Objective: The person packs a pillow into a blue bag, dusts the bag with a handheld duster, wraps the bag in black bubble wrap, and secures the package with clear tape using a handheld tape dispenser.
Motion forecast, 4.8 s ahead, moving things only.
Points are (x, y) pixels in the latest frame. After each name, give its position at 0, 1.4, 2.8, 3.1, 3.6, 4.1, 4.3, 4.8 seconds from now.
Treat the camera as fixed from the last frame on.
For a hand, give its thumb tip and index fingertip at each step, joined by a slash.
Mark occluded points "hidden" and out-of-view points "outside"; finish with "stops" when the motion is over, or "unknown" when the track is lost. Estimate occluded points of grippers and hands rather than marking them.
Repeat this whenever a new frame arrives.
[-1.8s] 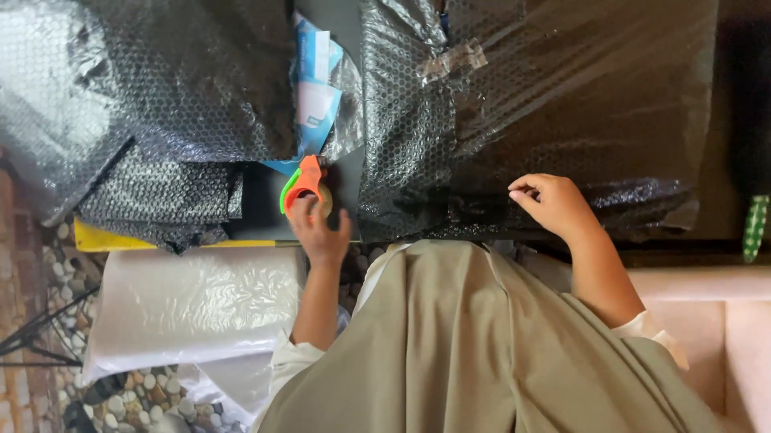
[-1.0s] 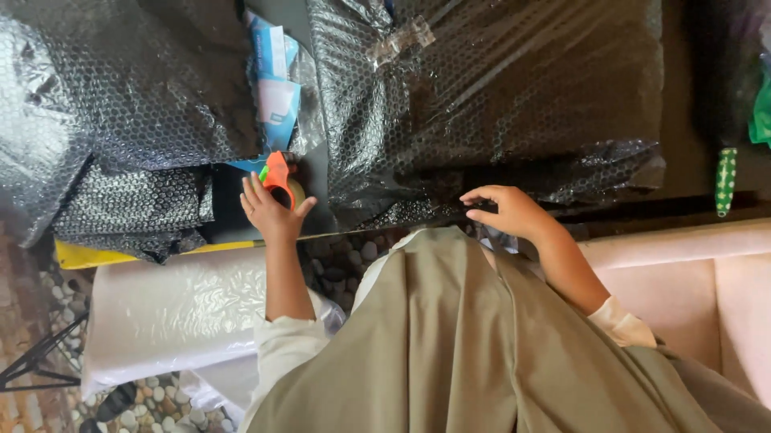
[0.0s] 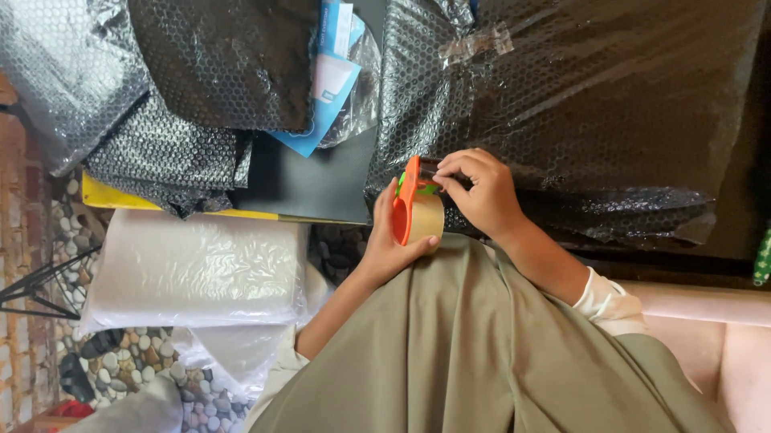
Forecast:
orange and green tape dispenser: (417, 207) (431, 219) (414, 231) (410, 234) (413, 237) (418, 246) (420, 245) (426, 231)
strip of clear tape: hidden (489, 156) (447, 196) (451, 197) (467, 186) (447, 208) (452, 211) (460, 204)
left hand: (438, 242)/(392, 178) (416, 265)/(408, 247) (383, 282)/(384, 259) (393, 262)/(378, 258) (392, 263)/(379, 260) (395, 276)/(384, 267) (396, 275)/(382, 268) (422, 257)/(403, 254)
right hand: (437, 177)/(441, 175) (497, 142)/(514, 143) (446, 185)/(458, 194) (465, 171)/(482, 177) (474, 172)/(499, 176) (445, 195)/(463, 200) (443, 203)/(462, 210) (463, 186)/(480, 199)

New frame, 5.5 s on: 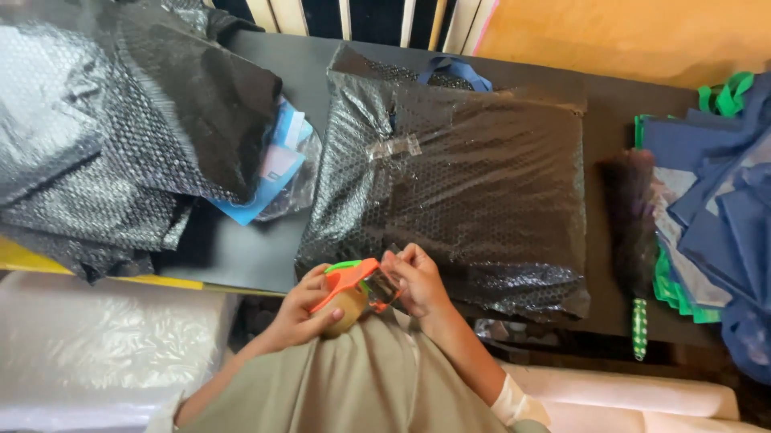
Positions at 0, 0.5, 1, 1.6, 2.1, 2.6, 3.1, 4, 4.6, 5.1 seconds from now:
orange and green tape dispenser: (349, 295) (353, 288) (345, 290) (341, 292) (346, 293) (345, 296) (276, 242) (247, 228) stops
strip of clear tape: (385, 278) (406, 261) (381, 277) (377, 278) (396, 254) (387, 256) (378, 259) (338, 257) (196, 283) (188, 282)
left hand: (344, 310)/(337, 309) (346, 300)/(332, 310) (339, 305)/(332, 307) (335, 306)/(323, 312) (339, 308)/(318, 315) (335, 316)/(336, 312) (269, 255)/(271, 263) (332, 258)/(329, 250) (193, 281)/(190, 284) (179, 274)/(174, 286)
right hand: (385, 255)/(402, 266) (415, 248)/(436, 260) (382, 257)/(401, 266) (373, 258)/(391, 272) (394, 243)/(414, 251) (382, 271)/(394, 279) (388, 256)/(399, 251) (350, 254)/(359, 249) (346, 247)/(350, 239) (350, 248)/(354, 241)

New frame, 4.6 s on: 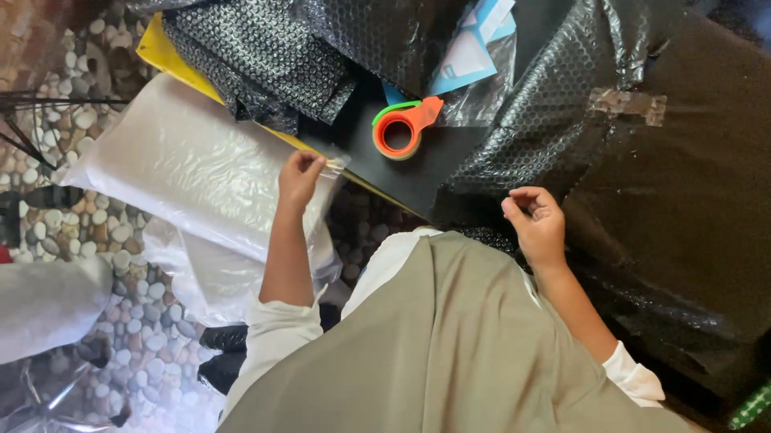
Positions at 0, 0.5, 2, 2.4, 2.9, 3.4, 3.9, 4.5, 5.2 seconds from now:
orange and green tape dispenser: (401, 130) (401, 130) (498, 219) (548, 244) (602, 273) (638, 282) (641, 288) (618, 288) (555, 264)
strip of clear tape: (330, 165) (313, 154) stops
left hand: (325, 160)/(320, 160) (306, 141)/(297, 150) (485, 262)/(457, 197) (526, 278)/(505, 234) (565, 300)/(545, 265) (625, 325)/(603, 292) (633, 330)/(619, 309) (610, 325)/(588, 298) (525, 290)/(520, 249)
right hand: (506, 200)/(513, 193) (507, 202)/(515, 195) (526, 209)/(557, 175) (573, 236)/(614, 201) (631, 267)/(665, 247) (692, 289)/(693, 267) (683, 289)/(688, 282) (667, 286)/(677, 286) (617, 257)/(621, 237)

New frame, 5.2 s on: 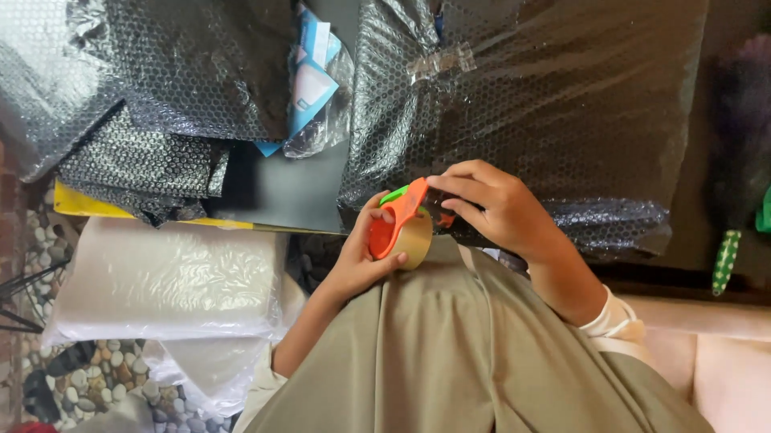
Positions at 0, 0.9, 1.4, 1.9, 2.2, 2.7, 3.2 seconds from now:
orange and green tape dispenser: (404, 226) (425, 213) (425, 214) (427, 218) (431, 223) (433, 217) (434, 217)
left hand: (407, 258)/(391, 225) (414, 239)/(408, 215) (413, 233)/(408, 216) (410, 238)/(404, 220) (418, 237)/(412, 220) (415, 231)/(415, 217) (415, 229)/(415, 217)
right hand: (444, 196)/(432, 179) (464, 190)/(461, 190) (470, 200)/(470, 205) (479, 222)/(476, 222) (483, 229)/(482, 229) (481, 210)/(478, 208) (488, 212)/(471, 206)

